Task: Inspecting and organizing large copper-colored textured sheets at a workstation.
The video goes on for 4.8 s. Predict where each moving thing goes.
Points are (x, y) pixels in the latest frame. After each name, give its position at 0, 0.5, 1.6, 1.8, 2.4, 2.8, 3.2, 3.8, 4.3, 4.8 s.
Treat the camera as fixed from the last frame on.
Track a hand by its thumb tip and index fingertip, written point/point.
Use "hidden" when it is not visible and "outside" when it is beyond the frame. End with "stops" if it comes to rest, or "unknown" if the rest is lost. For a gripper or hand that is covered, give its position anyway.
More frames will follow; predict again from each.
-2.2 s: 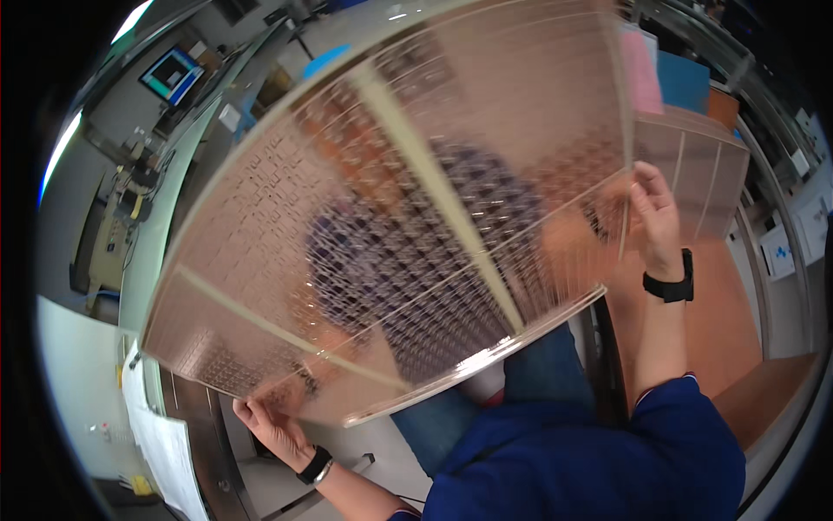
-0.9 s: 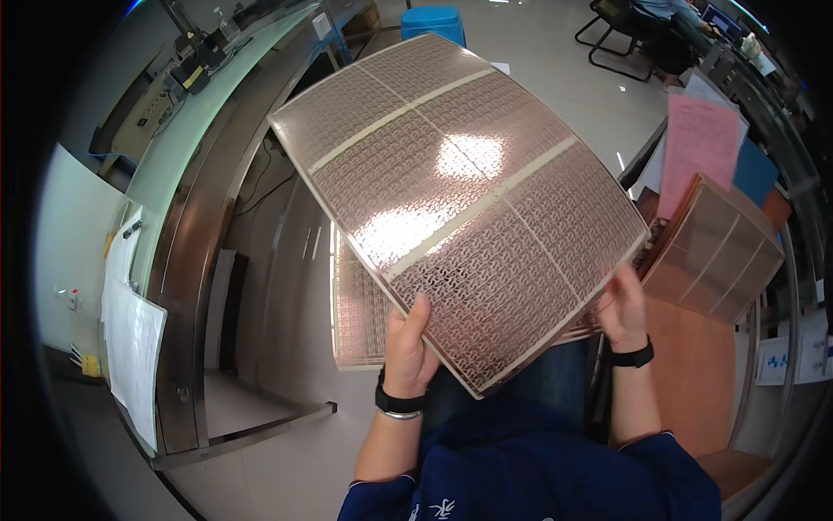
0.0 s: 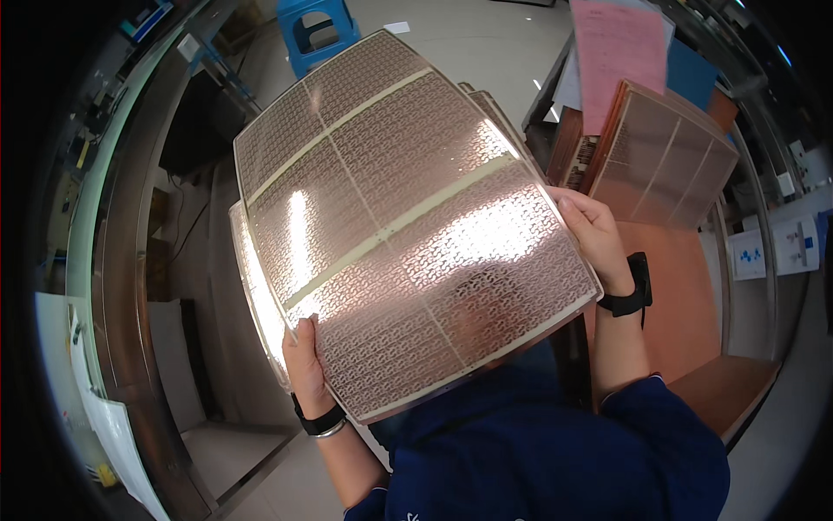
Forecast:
copper-colored textured sheet: (362, 189) (368, 167) (396, 194) (387, 228) (390, 250) (387, 247) (383, 248) (388, 203) (382, 250) (315, 151)
left hand: (301, 320)/(308, 307) (306, 336)/(305, 304) (264, 343)/(265, 323) (245, 354)/(254, 339) (255, 348)/(263, 337) (252, 348)/(260, 338) (250, 348)/(257, 338) (181, 379)/(183, 360) (205, 346)/(211, 304) (289, 331)/(300, 288)
right hand: (562, 199)/(537, 191) (573, 182)/(546, 173) (655, 171)/(630, 150) (640, 173)/(606, 155) (607, 186)/(583, 172) (618, 180)/(581, 170) (621, 184)/(586, 170) (646, 156)/(640, 141) (601, 166)/(580, 156) (548, 200)/(535, 191)

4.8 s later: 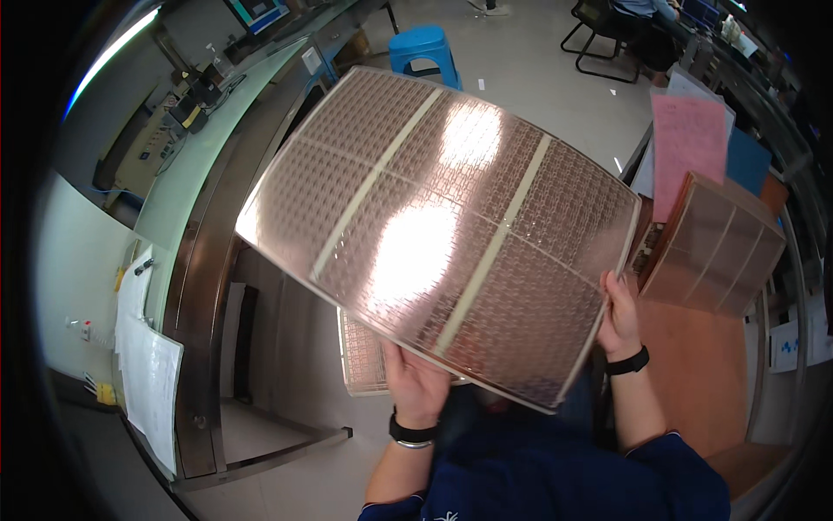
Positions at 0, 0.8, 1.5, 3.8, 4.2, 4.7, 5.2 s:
copper-colored textured sheet: (440, 198) (534, 245) (519, 214) (569, 285) (603, 278) (709, 168) (753, 291)
left hand: (380, 338)/(400, 305) (365, 320)/(400, 304) (372, 339)/(369, 331) (341, 337)/(350, 315) (348, 337)/(352, 319) (399, 321)/(396, 285) (425, 324)/(430, 300)
right hand: (613, 276)/(604, 267) (640, 260)/(627, 254) (692, 258)/(679, 236) (702, 240)/(679, 229) (701, 248)/(674, 232) (661, 316)/(648, 273) (790, 368)/(787, 361)

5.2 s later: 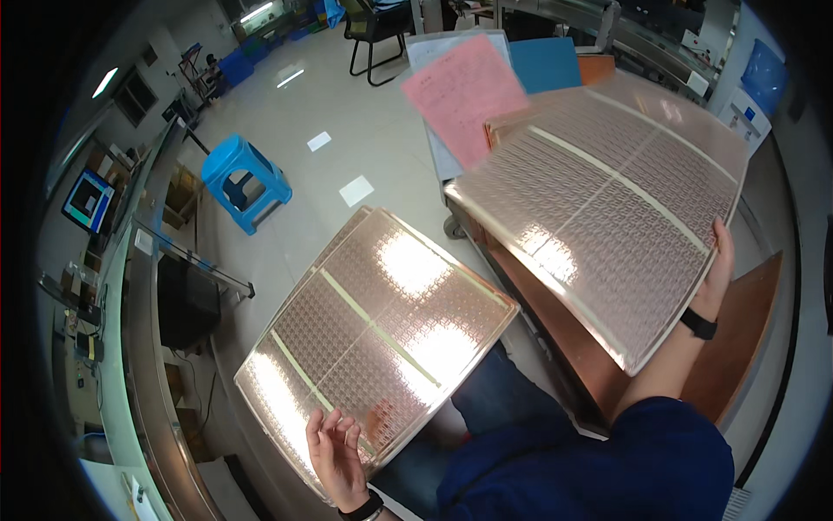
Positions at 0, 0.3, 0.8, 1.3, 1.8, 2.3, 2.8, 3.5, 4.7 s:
copper-colored textured sheet: (618, 182) (623, 249) (584, 168) (568, 163) (562, 168) stops
copper-colored textured sheet: (354, 336) (354, 336) (354, 336) (354, 336) (346, 358) (334, 357) (349, 353) (366, 348) (284, 333)
left hand: (322, 434)/(317, 410) (318, 428)/(317, 408) (320, 434)/(313, 414) (293, 463)/(287, 448) (295, 472)/(294, 464) (282, 475)/(284, 465) (292, 461)/(300, 451) (299, 459)/(303, 453) (287, 448)/(277, 423)
right hand: (716, 217)/(708, 213) (688, 230)/(684, 233) (527, 212)/(562, 186) (518, 225)/(539, 195) (485, 252)/(478, 229) (473, 265)/(463, 242) (521, 228)/(495, 218) (519, 224)/(498, 219) (483, 227)/(437, 238)

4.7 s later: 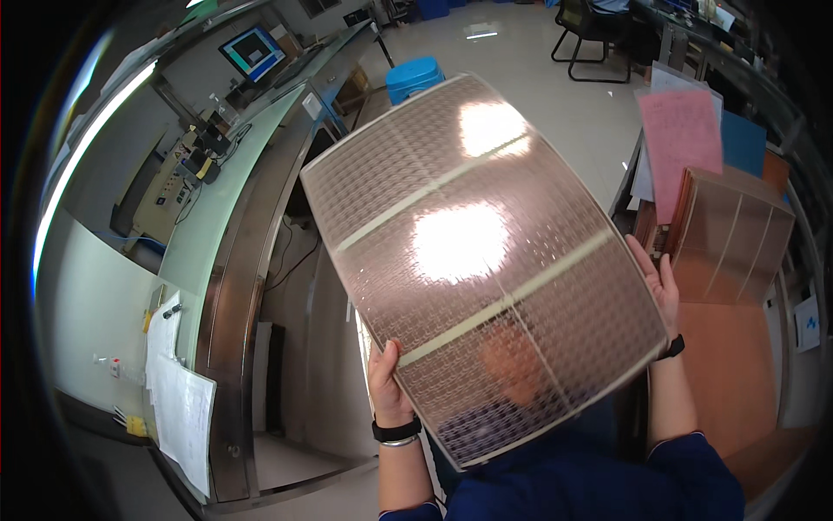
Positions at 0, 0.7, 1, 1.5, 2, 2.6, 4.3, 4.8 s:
copper-colored textured sheet: (469, 241) (532, 200) (518, 249) (522, 299) (522, 301) (521, 296) (518, 316) (511, 312)
left hand: (391, 345)/(392, 317) (415, 354)/(424, 336) (389, 354)/(388, 342) (377, 359)/(387, 356) (379, 362)/(382, 354) (373, 359)/(374, 353) (324, 364)/(330, 344) (354, 352)/(369, 326)
right hand: (665, 251)/(627, 239) (601, 291)/(591, 263) (705, 253)/(692, 233) (682, 264)/(673, 251) (684, 266)/(674, 255) (688, 267)/(679, 249) (714, 240)/(710, 228) (680, 256)/(660, 246)

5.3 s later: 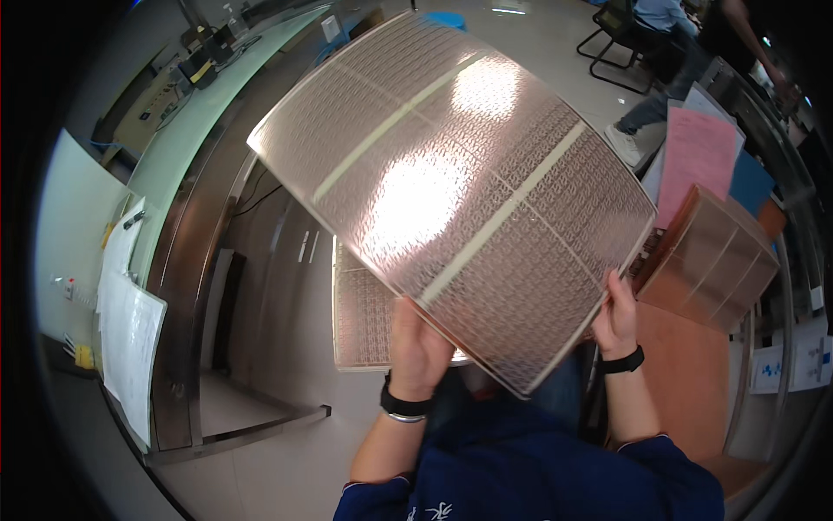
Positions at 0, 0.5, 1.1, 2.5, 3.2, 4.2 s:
copper-colored textured sheet: (466, 150) (469, 202) (477, 231) (521, 227) (528, 196) (512, 273)
left hand: (401, 296)/(415, 264) (398, 295)/(400, 276) (406, 302)/(407, 293) (409, 318)/(409, 302) (372, 315)/(381, 299) (336, 313)/(342, 307)
right hand: (616, 273)/(608, 256) (643, 263)/(619, 253) (619, 279)/(602, 271) (642, 263)/(620, 255) (662, 254)/(649, 237) (673, 277)/(654, 266)

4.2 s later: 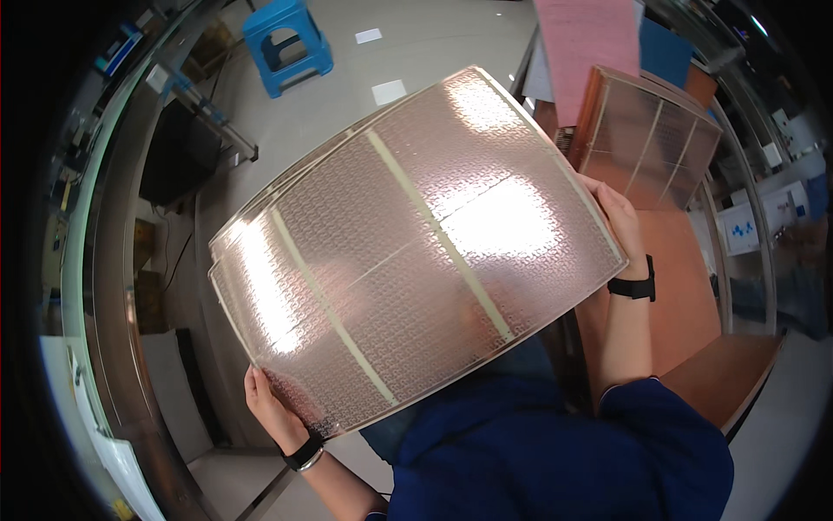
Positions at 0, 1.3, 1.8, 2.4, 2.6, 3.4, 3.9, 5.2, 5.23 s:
copper-colored textured sheet: (391, 258) (379, 300) (376, 308) (425, 237) (428, 229) (367, 206) (392, 199) (337, 170) (335, 152)
left hand: (255, 369)/(259, 358) (234, 389)/(236, 377) (219, 404)/(219, 389) (240, 382)/(230, 353) (251, 374)/(247, 343) (240, 374)/(225, 343) (249, 393)/(225, 366) (237, 393)/(223, 362) (237, 392)/(222, 356)
right hand: (600, 184)/(571, 178) (607, 193)/(585, 174) (618, 191)/(596, 170) (598, 138)/(570, 121) (599, 151)/(571, 133) (606, 168)/(587, 158) (600, 176)/(592, 167) (536, 276)/(497, 219) (519, 299)/(476, 241)

